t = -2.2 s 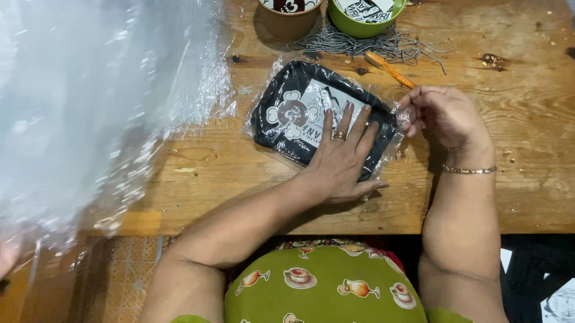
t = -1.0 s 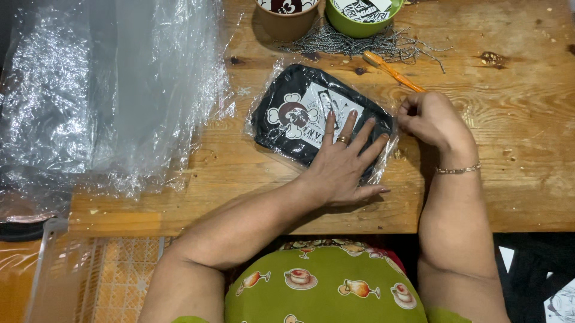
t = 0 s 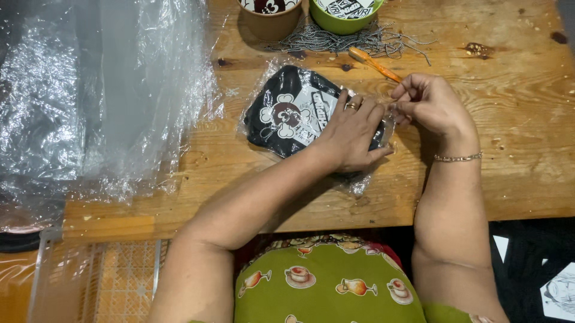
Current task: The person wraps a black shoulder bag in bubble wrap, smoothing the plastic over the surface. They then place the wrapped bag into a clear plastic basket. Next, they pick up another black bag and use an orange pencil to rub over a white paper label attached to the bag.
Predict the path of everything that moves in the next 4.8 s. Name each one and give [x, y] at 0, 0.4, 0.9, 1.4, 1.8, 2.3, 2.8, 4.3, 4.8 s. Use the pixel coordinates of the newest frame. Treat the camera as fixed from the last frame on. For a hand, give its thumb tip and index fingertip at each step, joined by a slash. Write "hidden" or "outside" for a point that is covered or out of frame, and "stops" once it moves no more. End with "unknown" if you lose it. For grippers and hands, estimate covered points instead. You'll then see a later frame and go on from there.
black bag wrapped in clear plastic: [316, 122] [317, 124] [319, 124] [319, 127] [312, 133] [310, 140] [309, 141] [311, 139] [316, 136]
left hand: [394, 150]/[383, 110] [397, 127]/[387, 95] [276, 75]/[265, 77] [282, 79]/[277, 82] [265, 68]/[268, 69] [264, 75]/[261, 82] [283, 86]/[271, 64] [307, 135]/[288, 100] [287, 116]/[259, 97]
right hand: [395, 106]/[394, 99] [394, 101]/[391, 94] [393, 70]/[397, 72] [319, 100]/[328, 80] [321, 101]/[324, 87] [306, 114]/[308, 102] [307, 115]/[313, 89] [309, 126]/[321, 91] [358, 128]/[372, 107]

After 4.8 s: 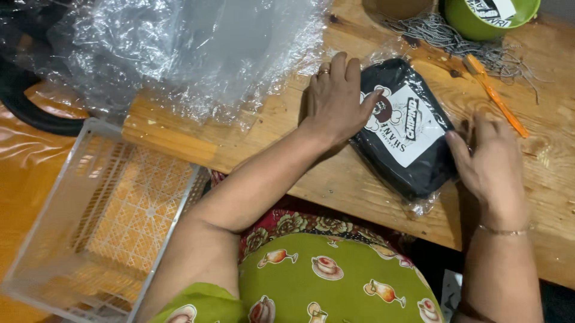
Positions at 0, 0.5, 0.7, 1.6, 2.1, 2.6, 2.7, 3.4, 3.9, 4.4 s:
black bag wrapped in clear plastic: [402, 127] [405, 134] [404, 135] [364, 147] [277, 105] [216, 76] [201, 69] [204, 111] [203, 126] [212, 121]
left hand: [382, 95]/[361, 65] [373, 93]/[352, 86] [375, 89]/[357, 84] unknown
right hand: [449, 134]/[470, 119] [479, 147]/[496, 141] [470, 153]/[473, 160] [433, 212]/[436, 175] [358, 201]/[363, 133] [297, 161]/[299, 106] [284, 153]/[281, 105] [265, 161]/[263, 125] [263, 176]/[256, 145] [259, 182]/[249, 152]

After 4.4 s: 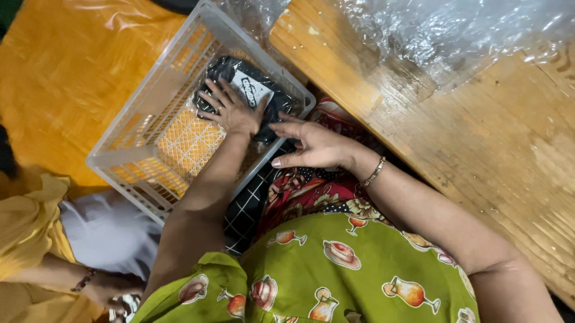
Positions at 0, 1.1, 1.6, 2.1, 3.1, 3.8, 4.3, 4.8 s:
black bag wrapped in clear plastic: [248, 95] [280, 108] [237, 172] stops
left hand: [266, 96]/[223, 78] [294, 127]/[284, 125] [434, 212]/[428, 200] outside outside outside unknown
right hand: [274, 167]/[271, 129] [362, 210]/[345, 160] [490, 140]/[490, 106] [519, 119]/[536, 88] outside outside outside outside

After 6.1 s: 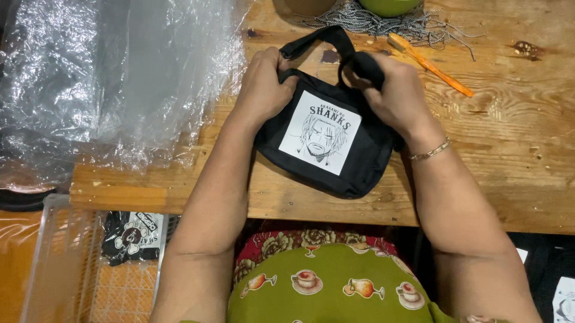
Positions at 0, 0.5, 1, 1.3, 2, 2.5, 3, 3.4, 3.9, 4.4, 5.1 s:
black shoulder bag with white Shanks label: [325, 135] [315, 133] [320, 128] [322, 128] [330, 124] [332, 123] [326, 120] [325, 124] stops
orange toothbrush: [431, 66] [420, 57] [450, 20] [371, 81] [390, 71] [371, 95] [399, 96] [346, 97] [326, 90] [342, 95] [363, 103]
left hand: [292, 80]/[282, 71] [362, 123]/[354, 82] [357, 114]/[341, 81] [340, 122]/[314, 74] [334, 101]/[318, 73] [365, 137]/[311, 73] [360, 134]/[306, 71] [359, 139]/[312, 70] [359, 143]/[308, 67] [361, 140]/[307, 66] [355, 141]/[310, 74]
right hand: [363, 84]/[358, 63] [426, 52]/[433, 48] [447, 35]/[448, 38] [359, 99]/[360, 92] [401, 90]/[395, 77] [380, 99]/[381, 93] [410, 105]/[410, 97] [353, 98]/[355, 94] [332, 91]/[330, 88] [328, 96]/[326, 92] [381, 107]/[380, 101]

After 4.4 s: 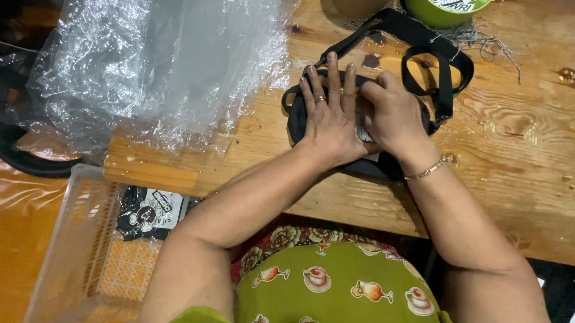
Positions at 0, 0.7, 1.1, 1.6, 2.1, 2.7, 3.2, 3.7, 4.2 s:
black shoulder bag with white Shanks label: [358, 126] [357, 129] [357, 129] [358, 129] [357, 124] [356, 124] [353, 121] [357, 135] [361, 149]
orange toothbrush: [378, 101] [399, 112] [406, 109] [400, 104] [361, 131] [406, 155] [431, 105] [433, 76] [416, 99]
left hand: [392, 148]/[351, 68] [386, 148]/[349, 77] [386, 150]/[349, 77] [387, 147]/[349, 75] [360, 82]/[345, 70] [360, 106]/[345, 66] [358, 105]/[345, 67] [347, 86]/[331, 71] [327, 80]/[315, 86]
right hand: [365, 100]/[364, 96] [416, 117]/[416, 112] [422, 119]/[421, 112] [417, 111]/[414, 106] [370, 133]/[361, 128] [429, 151]/[421, 149] [442, 123]/[441, 117] [432, 93]/[444, 86] [396, 124]/[407, 109]

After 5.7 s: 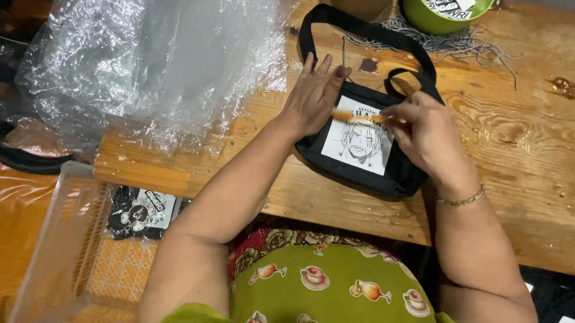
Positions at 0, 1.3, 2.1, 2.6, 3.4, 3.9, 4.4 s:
black shoulder bag with white Shanks label: [361, 140] [357, 127] stops
orange toothbrush: [374, 118] [416, 88] [429, 111] [471, 89] [376, 100] [399, 105] [426, 113]
left hand: [341, 72]/[353, 72] [340, 89]/[332, 76] [372, 145]/[348, 75] [369, 146]/[349, 78] [370, 149]/[348, 69] stops
right hand: [386, 124]/[383, 116] [430, 99]/[436, 85] [454, 118]/[451, 110] [480, 96]/[479, 91] [391, 108]/[384, 101] [411, 109]/[411, 108] [443, 125]/[441, 112]

